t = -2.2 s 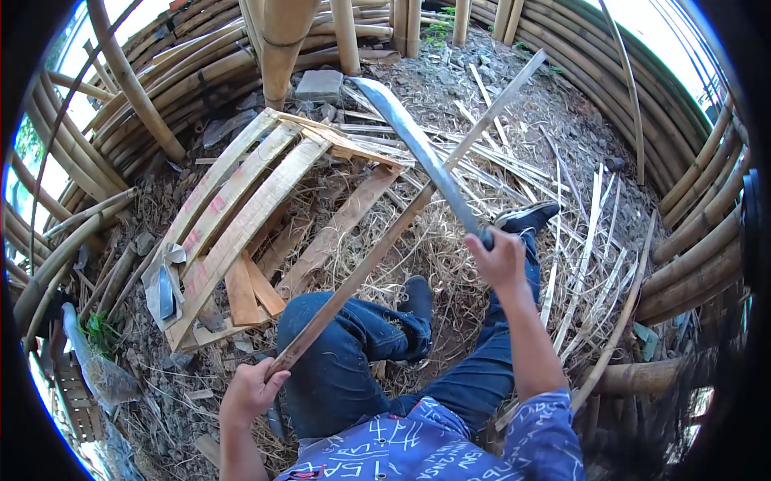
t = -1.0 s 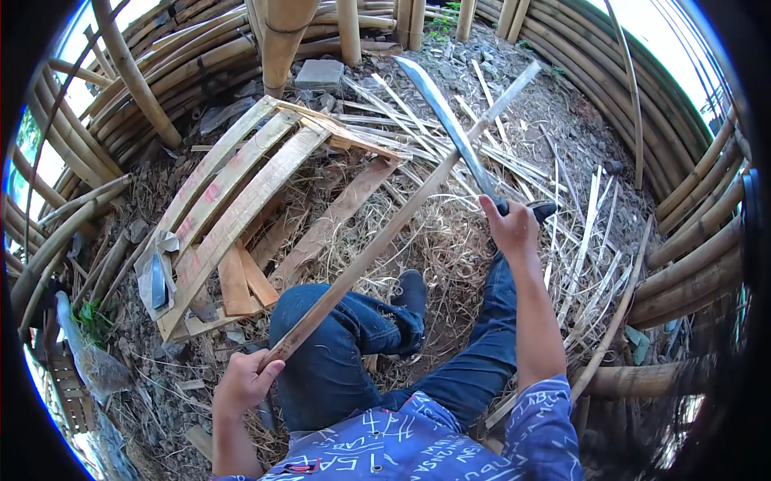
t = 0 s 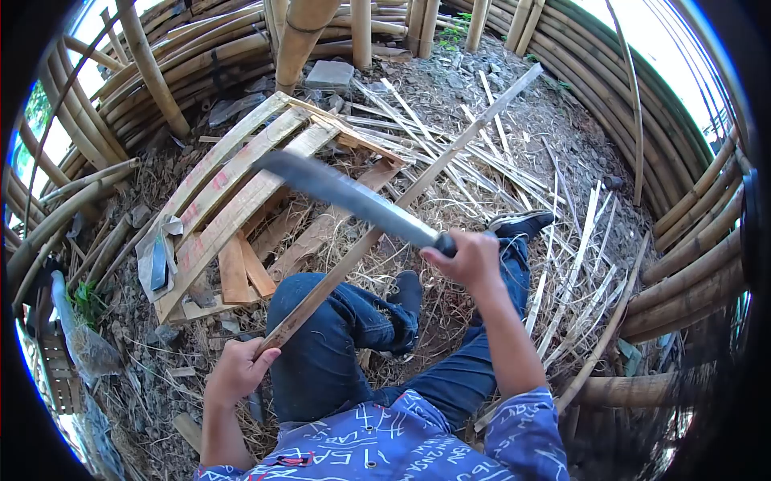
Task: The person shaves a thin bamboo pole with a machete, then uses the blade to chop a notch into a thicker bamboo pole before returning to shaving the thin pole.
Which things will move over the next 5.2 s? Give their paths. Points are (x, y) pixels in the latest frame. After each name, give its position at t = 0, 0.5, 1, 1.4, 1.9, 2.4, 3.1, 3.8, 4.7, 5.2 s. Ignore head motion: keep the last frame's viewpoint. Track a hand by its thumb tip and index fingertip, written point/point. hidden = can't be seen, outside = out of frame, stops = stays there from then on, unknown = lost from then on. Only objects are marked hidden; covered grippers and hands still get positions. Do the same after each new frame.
machete with dark handle: (371, 208) (440, 176) (343, 229) (405, 226) (343, 230) (311, 251) (291, 285) (323, 265) (292, 290) (289, 296)
long thin bamboo strip: (400, 204) (399, 212) (380, 222) (363, 277) (381, 234) (365, 237) (374, 241) (373, 238) (386, 229) (365, 227)
left hand: (278, 349)/(267, 354) (274, 349)/(266, 354) (275, 354)/(263, 361) (280, 355)/(264, 355) (291, 339)/(278, 349) (294, 332)/(280, 347) (290, 333)/(274, 346) (293, 330)/(275, 346) (289, 328)/(274, 339) (283, 327)/(274, 336)
right hand: (419, 251)/(447, 247) (456, 235)/(468, 243) (392, 270)/(421, 266) (429, 281)/(450, 292) (366, 314)/(377, 338) (334, 339)/(361, 339) (349, 338)/(382, 314) (377, 321)/(413, 313) (352, 329)/(378, 319) (350, 325)/(388, 307)

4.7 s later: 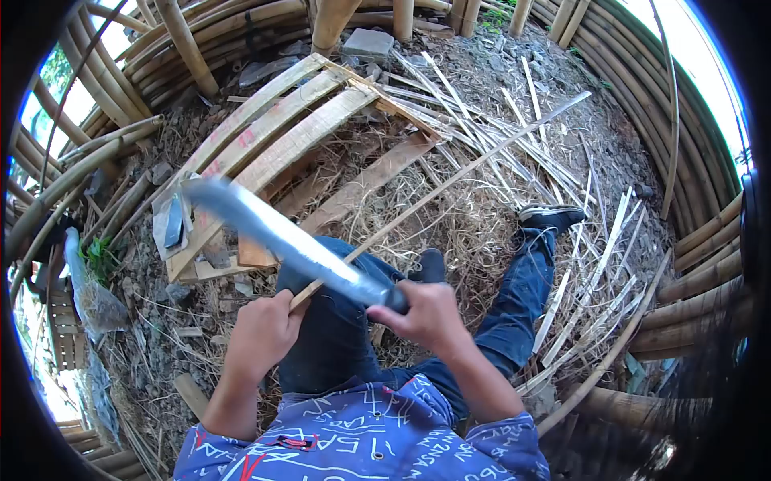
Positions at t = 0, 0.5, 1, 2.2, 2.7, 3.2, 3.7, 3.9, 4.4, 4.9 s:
machete with dark handle: (313, 257) (309, 263) (353, 254) (353, 229) (553, 185) (326, 238) (541, 138) (535, 147) (545, 135) (489, 172)
long thin bamboo strip: (422, 202) (400, 197) (401, 208) (406, 217) (405, 222) (408, 193) (424, 187) (443, 180) (422, 195) (446, 200)
left hand: (306, 298)/(287, 308) (299, 297)/(288, 305) (299, 297)/(286, 306) (298, 295)/(283, 305) (295, 300)/(280, 306) (296, 298)/(282, 310) (289, 296)/(276, 307) (292, 295)/(276, 306) (280, 308)/(269, 314) (272, 301)/(257, 305)
right hand: (373, 305)/(402, 298) (372, 301)/(414, 286) (415, 295)/(452, 275) (414, 263)/(456, 251) (556, 235)/(562, 257) (382, 285)/(412, 273) (554, 183)/(568, 206) (544, 197)/(557, 218) (555, 179)/(561, 202) (509, 219)/(524, 234)

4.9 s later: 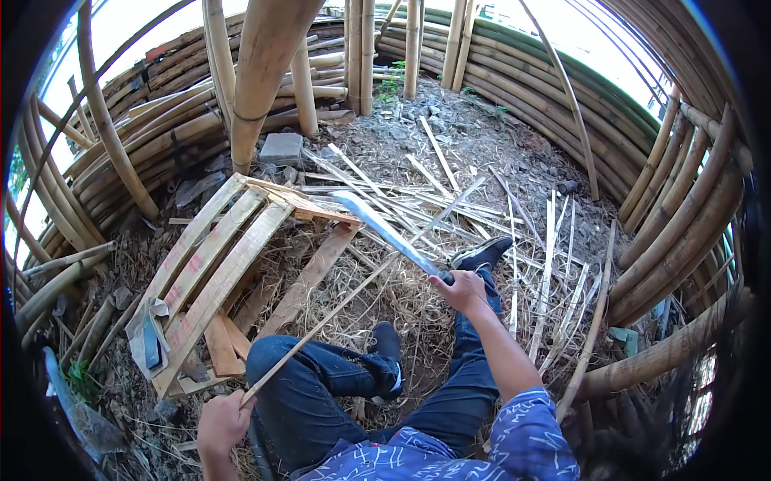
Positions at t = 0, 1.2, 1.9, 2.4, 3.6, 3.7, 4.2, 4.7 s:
machete with dark handle: (401, 244) (426, 252) (489, 251) (421, 267) (269, 359) (271, 360) (276, 360) (289, 377)
long thin bamboo strip: (367, 281) (346, 338) (341, 277) (328, 265) (335, 291) (334, 290) (327, 284) (317, 283)
left hand: (253, 396)/(242, 402) (195, 435)/(190, 441) (207, 435)/(201, 446) (225, 424)/(222, 440) (273, 398)/(273, 423) (273, 398)/(273, 423) (264, 398)/(265, 420) (264, 399)/(269, 402)
right hand: (429, 276)/(450, 283) (457, 276)/(477, 284) (494, 278)/(494, 304) (421, 331)/(422, 345) (304, 384)/(340, 372) (305, 383)/(340, 370) (308, 382)/(347, 364) (325, 399)/(364, 376)

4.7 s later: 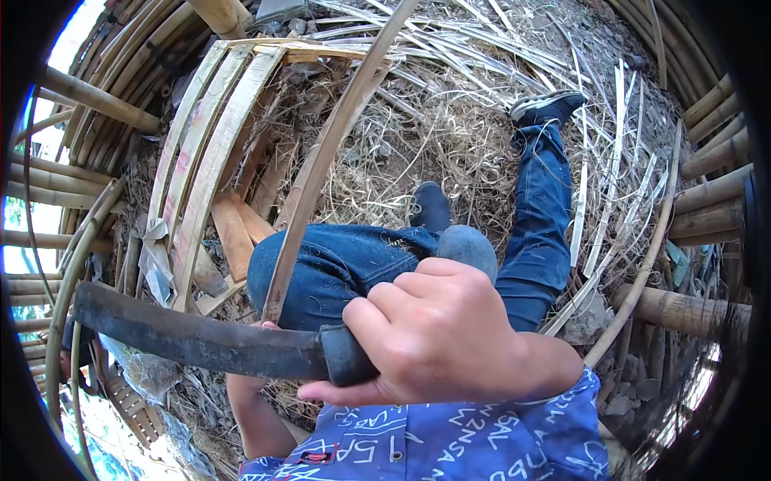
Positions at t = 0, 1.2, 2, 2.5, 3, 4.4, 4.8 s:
machete with dark handle: (259, 351) (314, 247) (336, 243) (337, 243) (334, 239) (353, 206) (352, 205)
long thin bamboo strip: (329, 144) (357, 147) (369, 157) (372, 160) (364, 151) (363, 146) (348, 140)
right hand: (324, 381)/(393, 330) (380, 267)/(433, 234) (410, 263)/(453, 225) (415, 261)/(468, 230) (407, 264)/(454, 239) (430, 239)/(483, 213) (424, 244)/(470, 222)

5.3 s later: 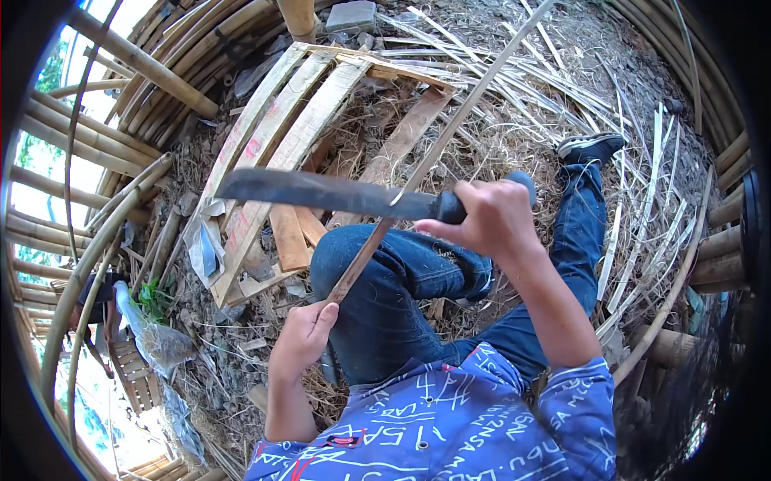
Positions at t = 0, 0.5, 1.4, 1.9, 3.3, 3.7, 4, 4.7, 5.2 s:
machete with dark handle: (373, 201) (401, 198) (471, 201) (395, 190) (565, 120) (566, 141) (508, 174) (630, 77) (646, 191)
long thin bamboo strip: (428, 160) (440, 159) (453, 155) (414, 134) (450, 167) (461, 171) (474, 175) (459, 181) (435, 126)
left hand: (334, 299)/(329, 324) (332, 300)/(327, 318) (333, 303)/(325, 320) (331, 301)/(327, 319) (321, 327)/(319, 341) (315, 333)/(313, 345) (320, 334)/(315, 344) (309, 347)/(309, 355) (326, 327)/(336, 346)
right hand: (418, 225)/(471, 208) (453, 223)/(497, 197) (530, 242)/(562, 231) (450, 213)/(494, 193) (607, 169)/(634, 174) (608, 180)/(633, 184) (565, 205)/(595, 195) (646, 118)/(656, 143) (633, 252)/(615, 273)

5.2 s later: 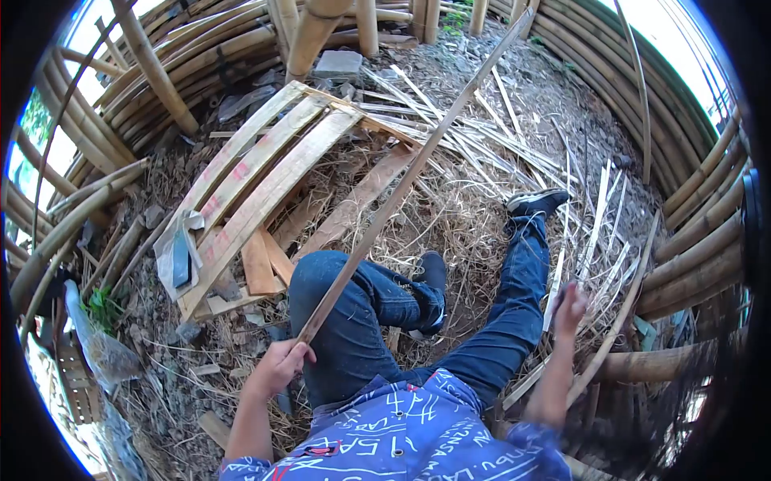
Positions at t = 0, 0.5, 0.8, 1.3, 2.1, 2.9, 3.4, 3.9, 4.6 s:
machete with dark handle: (583, 228) (551, 259) (536, 242) (499, 251) (563, 236) (605, 234) (555, 249) (528, 261) (597, 251)
long thin bamboo strip: (412, 174) (464, 221) (509, 222) (596, 192) (577, 200) (526, 209) (604, 219) (599, 224) (558, 264)
left hand: (303, 341)/(310, 361) (333, 350)/(311, 355) (371, 350)/(338, 342) (492, 314)/(467, 312) (487, 289)/(458, 289) (378, 299)/(353, 296) (484, 279)/(479, 274) (515, 296)/(505, 300) (442, 321)/(437, 320)
right hand: (573, 278)/(558, 298) (529, 347)/(500, 360) (569, 371)/(566, 375) (553, 313)/(582, 307) (588, 283)/(603, 290) (611, 280)/(615, 296) (581, 295)/(597, 300) (549, 295)/(566, 298) (600, 288)/(601, 309)

